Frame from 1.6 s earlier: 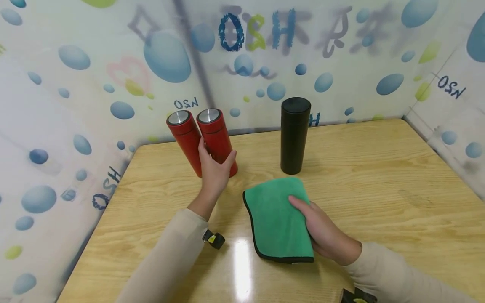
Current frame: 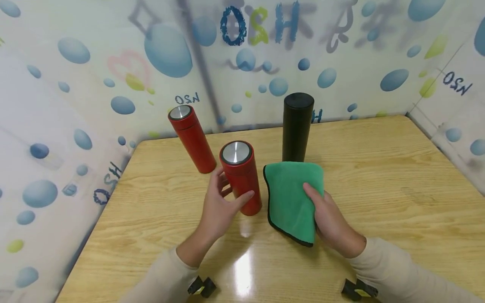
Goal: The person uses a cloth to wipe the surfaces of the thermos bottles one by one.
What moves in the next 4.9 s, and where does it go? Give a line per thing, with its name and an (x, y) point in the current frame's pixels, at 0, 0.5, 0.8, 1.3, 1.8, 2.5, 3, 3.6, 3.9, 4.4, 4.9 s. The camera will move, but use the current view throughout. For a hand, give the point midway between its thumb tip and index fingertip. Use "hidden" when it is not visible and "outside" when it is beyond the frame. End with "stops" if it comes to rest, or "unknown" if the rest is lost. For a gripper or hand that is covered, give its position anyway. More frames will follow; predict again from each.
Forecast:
red thermos with silver top: (243, 179) (250, 187) (250, 188) (255, 190) stops
green cloth with black trim: (293, 200) (294, 196) (291, 190) (288, 193) (283, 195) (286, 194) (286, 193) (284, 197) (283, 201) (284, 197) (285, 195)
left hand: (238, 176) (244, 180) (243, 167) (255, 172) stops
right hand: (295, 183) (293, 180) (287, 178) (276, 194) (267, 200) (273, 196) (275, 198) (270, 196) (268, 197) (272, 195) (274, 198)

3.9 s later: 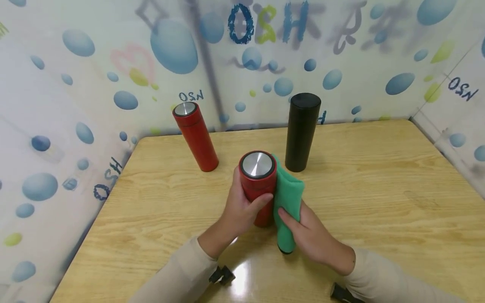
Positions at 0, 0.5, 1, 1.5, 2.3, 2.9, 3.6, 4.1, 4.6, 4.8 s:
green cloth with black trim: (288, 201) (289, 197) (291, 195) (288, 201) (293, 194) (290, 195) (290, 199) (291, 198) (292, 195) (295, 194)

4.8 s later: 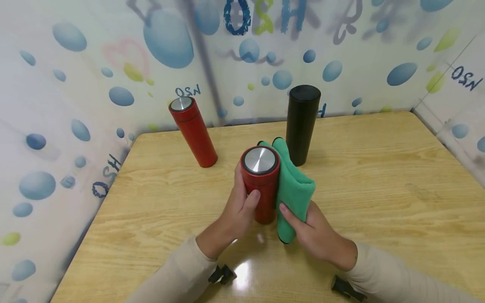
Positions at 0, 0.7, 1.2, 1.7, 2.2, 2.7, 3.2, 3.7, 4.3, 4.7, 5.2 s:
left hand: (254, 168) (263, 174) stops

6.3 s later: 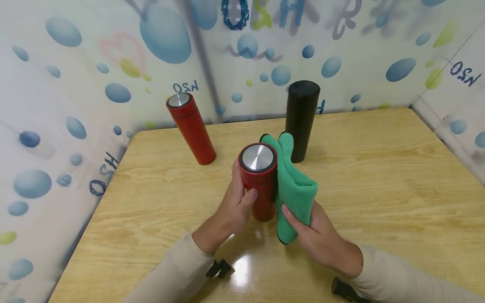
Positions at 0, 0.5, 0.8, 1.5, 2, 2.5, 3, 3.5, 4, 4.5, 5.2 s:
red thermos with silver top: (260, 183) (262, 182) (263, 183) (263, 183) (265, 184) (264, 184) (263, 184) (261, 184) (252, 172) (233, 183) (225, 190)
left hand: (253, 165) (258, 168) (257, 171) (257, 175) (261, 174) (265, 175) (265, 174) (262, 173) (252, 167) (252, 171) (251, 178)
right hand: (278, 193) (274, 195) (272, 195) (275, 195) (271, 197) (272, 198) (271, 200) (271, 193) (283, 182) (288, 182) (279, 189)

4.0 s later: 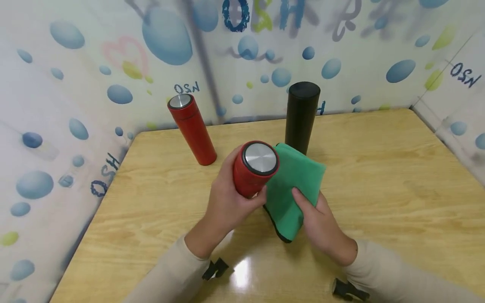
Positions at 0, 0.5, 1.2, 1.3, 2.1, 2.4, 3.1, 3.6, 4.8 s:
red thermos with silver top: (252, 173) (234, 184) (225, 190) (225, 191) (232, 193) (232, 189) (242, 197) (227, 186) (221, 189)
green cloth with black trim: (294, 189) (295, 186) (291, 189) (291, 190) (295, 188) (294, 189) (297, 190) (279, 207) (269, 224)
left hand: (253, 167) (253, 172) (252, 178) (253, 181) (257, 182) (255, 177) (265, 186) (231, 171) (217, 177)
right hand: (284, 182) (289, 182) (280, 190) (279, 190) (284, 191) (285, 189) (292, 179) (279, 183) (270, 198)

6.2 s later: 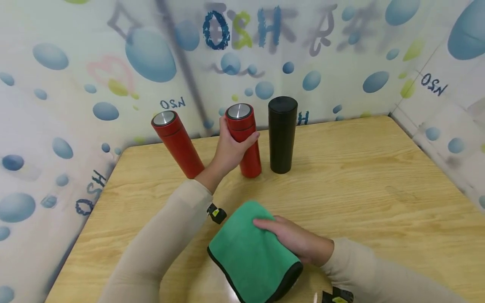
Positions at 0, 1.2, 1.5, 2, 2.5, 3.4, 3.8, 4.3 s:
red thermos with silver top: (179, 146) (179, 146) (179, 146) (178, 147) (178, 155) (226, 200) (239, 203) (242, 207)
green cloth with black trim: (254, 252) (252, 251) (253, 251) (252, 249) (254, 231) (272, 204) (279, 203) (280, 205)
left hand: (243, 122) (213, 148) (167, 136) (163, 123) (165, 132) (222, 174) (237, 180) (240, 183)
right hand: (244, 228) (244, 226) (245, 225) (245, 222) (252, 209) (267, 197) (269, 199) (260, 213)

